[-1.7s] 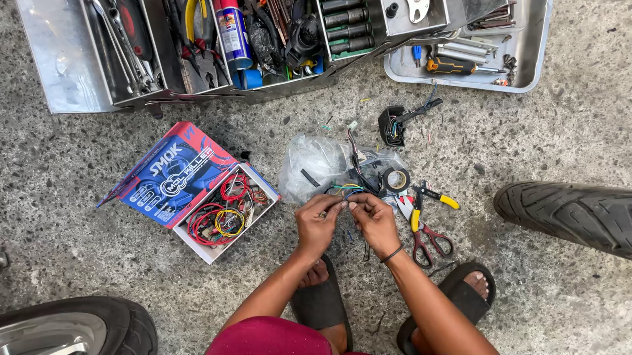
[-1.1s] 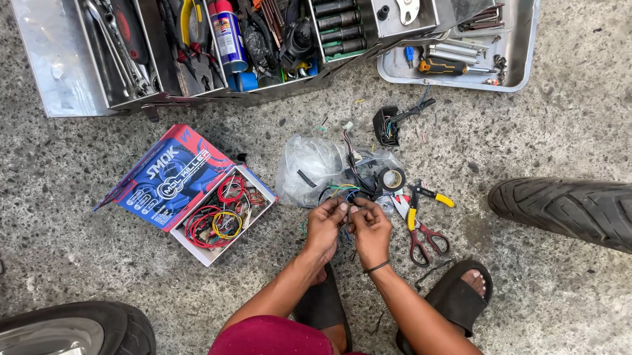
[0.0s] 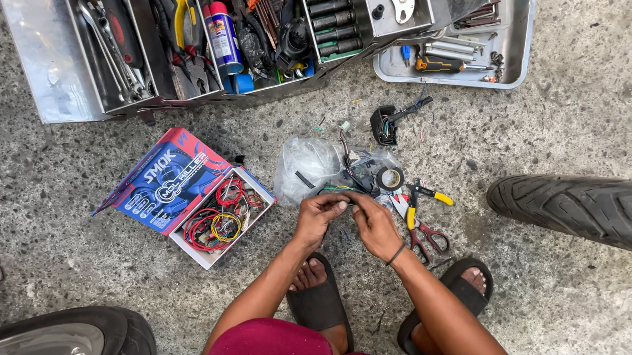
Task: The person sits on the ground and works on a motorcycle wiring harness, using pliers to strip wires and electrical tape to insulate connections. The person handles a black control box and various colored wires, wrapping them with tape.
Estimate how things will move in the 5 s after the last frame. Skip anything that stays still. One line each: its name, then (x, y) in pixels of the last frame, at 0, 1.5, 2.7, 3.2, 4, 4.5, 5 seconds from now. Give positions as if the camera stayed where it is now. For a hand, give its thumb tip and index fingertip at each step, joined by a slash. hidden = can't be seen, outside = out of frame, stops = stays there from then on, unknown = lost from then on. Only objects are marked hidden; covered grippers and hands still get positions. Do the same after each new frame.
left hand: (347, 202)/(348, 195) (337, 211)/(337, 212) (339, 218)/(336, 203) (346, 216)/(337, 206) (341, 208)/(343, 215) (342, 207)/(343, 213) (352, 206)/(348, 196)
right hand: (355, 207)/(344, 194) (347, 210)/(354, 214) (351, 209)/(357, 214) (352, 206)/(355, 212) (353, 209)/(349, 208) (388, 218)/(389, 226) (423, 263)/(436, 251)

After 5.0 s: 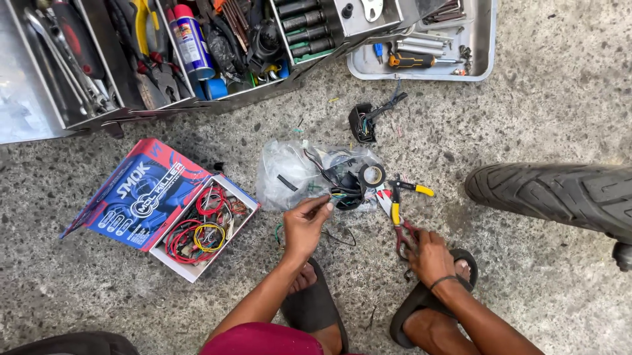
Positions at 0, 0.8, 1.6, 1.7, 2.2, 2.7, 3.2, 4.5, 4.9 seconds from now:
wiring harness with black control box: (339, 191) (337, 190) (340, 192) (340, 191) (337, 190) (331, 186) (331, 188) (300, 203) (309, 213)
red-handled scissors: (400, 228) (372, 221) (359, 223) (361, 221) (414, 212) (411, 203) stops
roll of black electrical tape: (372, 176) (372, 176) (372, 176) (372, 176) (372, 176) (372, 176) (372, 176) (310, 162) (321, 173)
left hand: (333, 206)/(329, 197) (341, 193)/(344, 193) (340, 198)/(342, 199) (336, 196)/(340, 194) (322, 197)/(323, 182) (324, 203)/(331, 192) (314, 214)/(316, 206) (296, 176)/(292, 170) (307, 189)/(305, 186)
right hand: (407, 256)/(419, 243) (372, 241)/(369, 248) (354, 245)/(370, 254) (354, 246)/(364, 250) (427, 239)/(431, 234) (332, 201)/(330, 196) (332, 206)/(325, 203) (306, 185)/(305, 174) (321, 198)/(318, 188)

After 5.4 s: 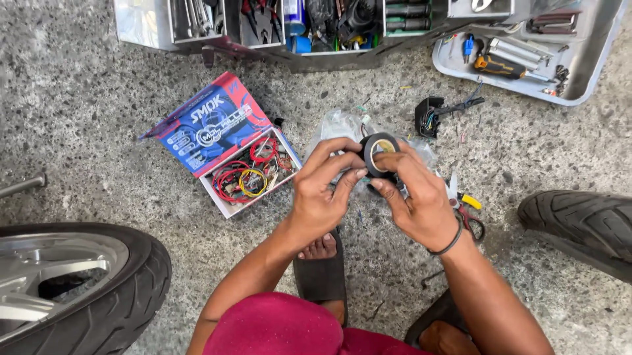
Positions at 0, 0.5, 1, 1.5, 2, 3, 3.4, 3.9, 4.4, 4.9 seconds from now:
wiring harness with black control box: (363, 182) (369, 173) (367, 172) (367, 171) (368, 168) (369, 160) (368, 159) (369, 159) (366, 162) (363, 167)
roll of black electrical tape: (380, 155) (378, 162) (376, 167) (381, 170) (377, 172) (373, 184) (374, 186) (374, 186) (376, 189) (384, 179)
left hand: (363, 167)/(366, 163) (362, 173)/(364, 167) (362, 181)/(359, 170) (363, 182)/(367, 179) (361, 187)/(363, 184) (349, 200)/(359, 200) (352, 204)/(359, 203) (351, 206)/(353, 200) (356, 209)/(354, 206) (359, 198)/(359, 188)
right hand: (377, 176)/(374, 166) (372, 184)/(369, 172) (373, 190)/(368, 179) (373, 190)/(370, 178) (371, 194)/(368, 182) (372, 212)/(373, 196) (373, 215)/(372, 198) (372, 215)/(373, 200) (373, 219)/(376, 201) (380, 207)/(383, 191)

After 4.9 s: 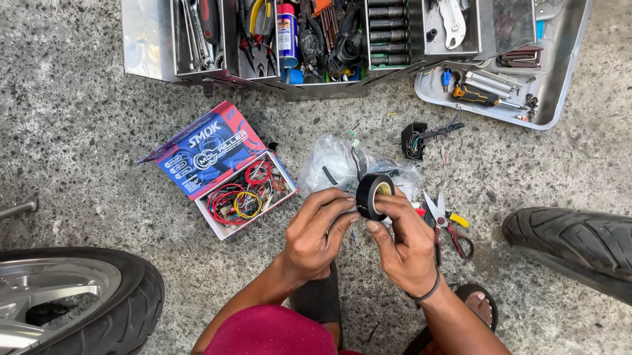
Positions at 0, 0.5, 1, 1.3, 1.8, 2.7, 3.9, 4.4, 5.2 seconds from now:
roll of black electrical tape: (375, 196) (381, 188) (376, 192) (374, 191) (376, 183) (343, 200) (351, 199) (347, 205) (342, 201)
left hand: (353, 214)/(353, 204) (351, 223)/(354, 222) (353, 201)/(358, 195) (349, 202)/(355, 202) (355, 193)/(360, 190) (332, 213)/(328, 207) (342, 200)/(349, 202) (343, 202)/(349, 201) (343, 197)/(344, 197)
right hand: (373, 223)/(375, 208) (375, 209)/(377, 199) (369, 214)/(372, 202) (365, 212)/(367, 203) (367, 205)/(368, 189) (343, 199)/(347, 192) (354, 204)/(352, 201) (354, 203)/(350, 203) (350, 200)/(349, 197)

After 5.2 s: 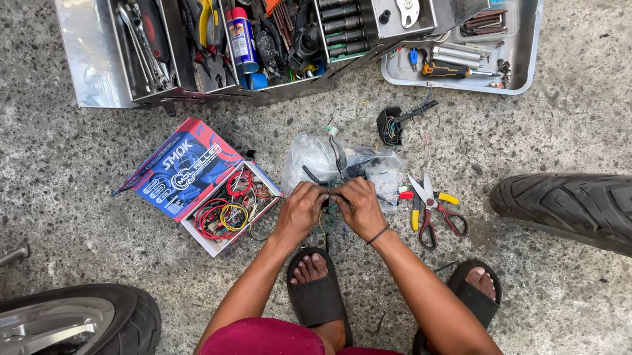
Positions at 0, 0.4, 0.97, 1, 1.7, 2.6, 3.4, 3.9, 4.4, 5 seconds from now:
roll of black electrical tape: (326, 200) (325, 178) (316, 200) (316, 200) hidden hidden (326, 183) (313, 201) (320, 195) (327, 187)
left hand: (326, 197)/(327, 196) (317, 203)/(316, 180) (326, 212)/(331, 199) (327, 212)/(330, 197) (317, 194)/(323, 198) unknown

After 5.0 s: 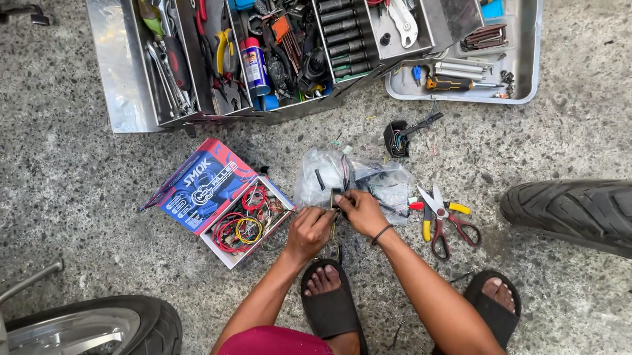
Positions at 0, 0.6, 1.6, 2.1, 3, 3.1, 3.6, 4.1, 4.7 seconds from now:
roll of black electrical tape: (336, 198) (345, 220) (342, 197) (334, 213) (342, 222) (335, 224) (334, 220) (333, 217) (335, 197)
left hand: (330, 215)/(332, 215) (334, 215)/(337, 206) (336, 213)/(336, 205) (337, 223)/(340, 209) (328, 220)/(340, 204) (338, 216)/(338, 206) (327, 214)/(332, 211) (338, 230)/(332, 206) (323, 219)/(324, 192)
right hand: (337, 198)/(339, 204) (351, 214)/(347, 205) (344, 212)/(345, 206) (344, 211)/(346, 209) (348, 213)/(347, 211) (347, 212)/(348, 212) (343, 217)/(343, 209) (343, 215)/(345, 214) (341, 215)/(343, 218)

